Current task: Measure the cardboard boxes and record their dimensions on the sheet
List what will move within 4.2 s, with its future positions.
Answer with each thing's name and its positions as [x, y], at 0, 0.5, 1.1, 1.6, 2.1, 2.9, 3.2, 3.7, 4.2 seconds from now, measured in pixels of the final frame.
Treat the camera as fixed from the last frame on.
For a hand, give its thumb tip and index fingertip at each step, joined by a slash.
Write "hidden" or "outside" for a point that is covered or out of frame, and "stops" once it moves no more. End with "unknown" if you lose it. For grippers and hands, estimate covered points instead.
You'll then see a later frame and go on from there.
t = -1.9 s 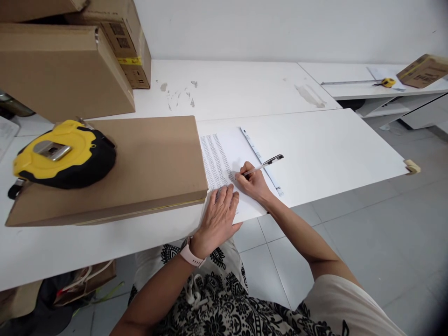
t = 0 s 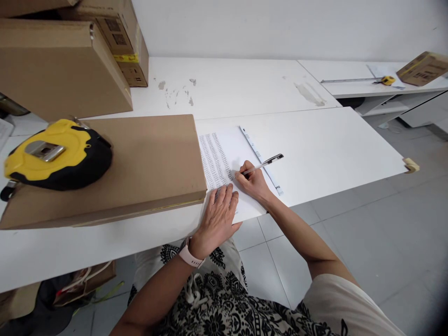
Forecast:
yellow and black tape measure: [58, 156] [58, 156] [58, 156] [58, 156] [58, 156] [70, 156] outside outside hidden
pen with black cap: [260, 166] [263, 165] [262, 165] [262, 164] [272, 167] hidden [220, 221] hidden hidden
left hand: [240, 219]/[237, 193] [240, 218]/[237, 193] [240, 219]/[236, 192] [240, 218]/[236, 192] [242, 219]/[238, 193] [91, 178]/[21, 136] unknown
right hand: [235, 174]/[243, 177] [236, 173]/[243, 177] [237, 174]/[244, 177] [237, 174]/[244, 176] [241, 165]/[244, 168] [170, 203]/[173, 187] [235, 175]/[228, 167] [210, 204]/[197, 179] [189, 147]/[192, 126]

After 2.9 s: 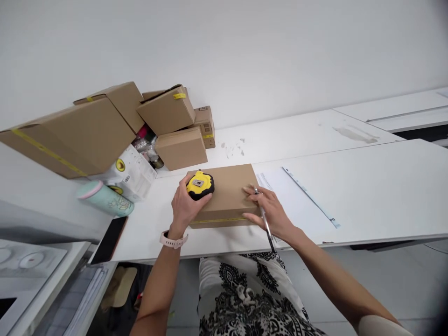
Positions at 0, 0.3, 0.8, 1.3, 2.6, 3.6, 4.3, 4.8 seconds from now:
cardboard box with yellow tape: [224, 194] [224, 194] [223, 195] [220, 190] [220, 205] stops
yellow and black tape measure: [200, 185] [172, 198] [164, 223] [160, 198] [224, 246] [178, 217] [171, 198] [168, 197]
pen with black cap: [264, 218] [282, 214] [265, 205] stops
left hand: [208, 195]/[190, 177] [168, 208]/[165, 191] [145, 236]/[165, 213] [141, 210]/[159, 194] [224, 277]/[220, 221] [174, 226]/[180, 204] [163, 193]/[172, 196] [159, 193]/[170, 193]
right hand: [245, 212]/[247, 203] [286, 203]/[278, 197] [267, 222]/[257, 203] [256, 181]/[256, 170] [232, 223]/[238, 221] [262, 179]/[262, 186] [261, 178]/[262, 183] [255, 182]/[257, 184]

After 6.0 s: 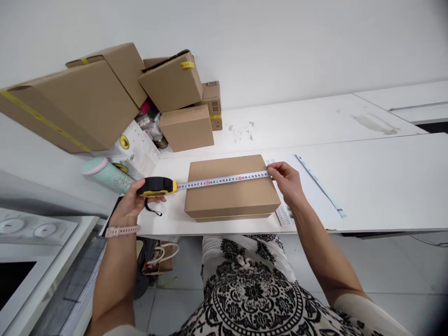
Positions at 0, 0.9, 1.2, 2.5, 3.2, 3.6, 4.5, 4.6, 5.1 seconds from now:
cardboard box with yellow tape: [230, 188] [230, 188] [230, 188] [230, 188] [226, 181] [221, 173] stops
yellow and black tape measure: [158, 187] [276, 293] [287, 303] hidden [209, 226] [248, 270] [253, 260] [260, 267] [266, 271]
right hand: [268, 167]/[269, 169] [244, 149]/[241, 150] [241, 154]/[242, 154] [283, 187]/[277, 187] [258, 168]/[260, 153] [247, 138]/[242, 137] [225, 140]/[231, 144] [224, 142]/[230, 145] [221, 144]/[230, 146]

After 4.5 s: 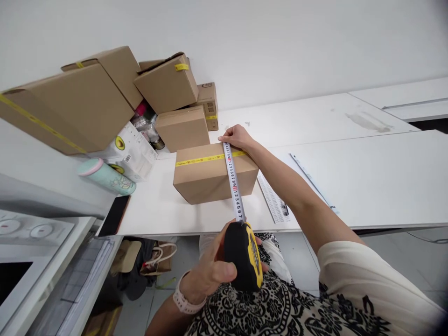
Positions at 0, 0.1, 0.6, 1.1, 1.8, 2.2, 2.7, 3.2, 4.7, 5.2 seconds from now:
yellow and black tape measure: [243, 255] [249, 262] [254, 265] [181, 240] [176, 214] [208, 270] [207, 269] hidden [182, 192] [180, 197]
pen with black cap: [283, 205] [283, 205] [283, 205] [283, 205] [283, 205] [283, 205] [283, 205] [283, 205] [286, 196] [346, 188]
left hand: [236, 274]/[248, 231] [244, 282]/[252, 234] [247, 287]/[253, 233] [189, 263]/[172, 210] [176, 238]/[176, 190] [183, 320]/[227, 236] [185, 317]/[226, 233] unknown
right hand: [218, 139]/[224, 143] [218, 141]/[224, 144] [215, 143]/[223, 145] [262, 155]/[259, 151] [247, 172]/[248, 162] [306, 139]/[305, 102] [279, 151]/[265, 132] [240, 194]/[237, 185] [280, 184]/[278, 179] [319, 178]/[317, 175]

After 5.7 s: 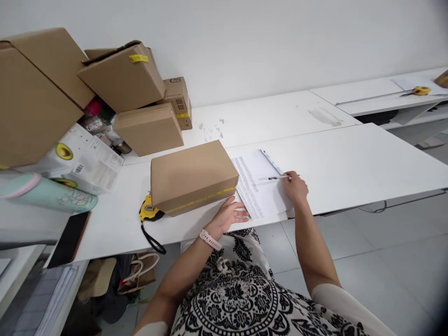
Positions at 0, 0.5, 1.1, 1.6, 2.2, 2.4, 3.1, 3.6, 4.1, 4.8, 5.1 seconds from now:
pen with black cap: [279, 177] [416, 183] [212, 157] [180, 145] [189, 145] stops
white paper pad with blue binding: [264, 183] [340, 119] [192, 165] stops
left hand: [247, 203]/[241, 196] [226, 208]/[226, 194] [203, 204]/[199, 183] [204, 196]/[205, 179] [197, 195]/[200, 180] stops
right hand: [285, 177]/[284, 176] [368, 144]/[368, 146] [219, 140]/[224, 143] [177, 157]/[189, 164] [189, 164]/[197, 164] [191, 165]/[198, 165] stops

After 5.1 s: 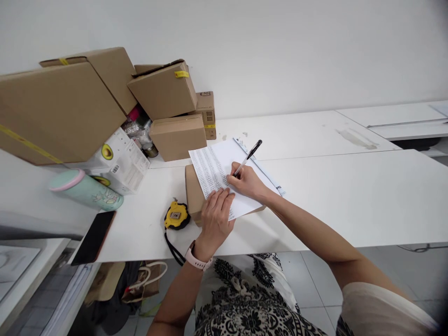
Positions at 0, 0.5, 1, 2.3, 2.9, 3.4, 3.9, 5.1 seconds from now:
yellow and black tape measure: [176, 216] [176, 216] [176, 216] [176, 216] [176, 216] [176, 216] [178, 216] [198, 247]
pen with black cap: [246, 161] [244, 160] [245, 160] [245, 159] [245, 159] [294, 189] [337, 210] [294, 214]
white paper pad with blue binding: [233, 175] [233, 175] [233, 175] [233, 175] [233, 175] [242, 178] [294, 183] [300, 203]
left hand: [230, 208]/[236, 194] [231, 207]/[235, 194] [231, 208]/[235, 194] [231, 208]/[235, 194] [230, 208]/[236, 194] [237, 209]/[241, 195] [186, 223]/[180, 210] [184, 263]/[200, 224]
right hand: [229, 179]/[234, 179] [229, 178]/[235, 178] [229, 178]/[235, 177] [230, 177]/[236, 177] [230, 175]/[236, 176] [271, 173]/[282, 178] [318, 198]/[333, 200] [246, 219]/[241, 237]

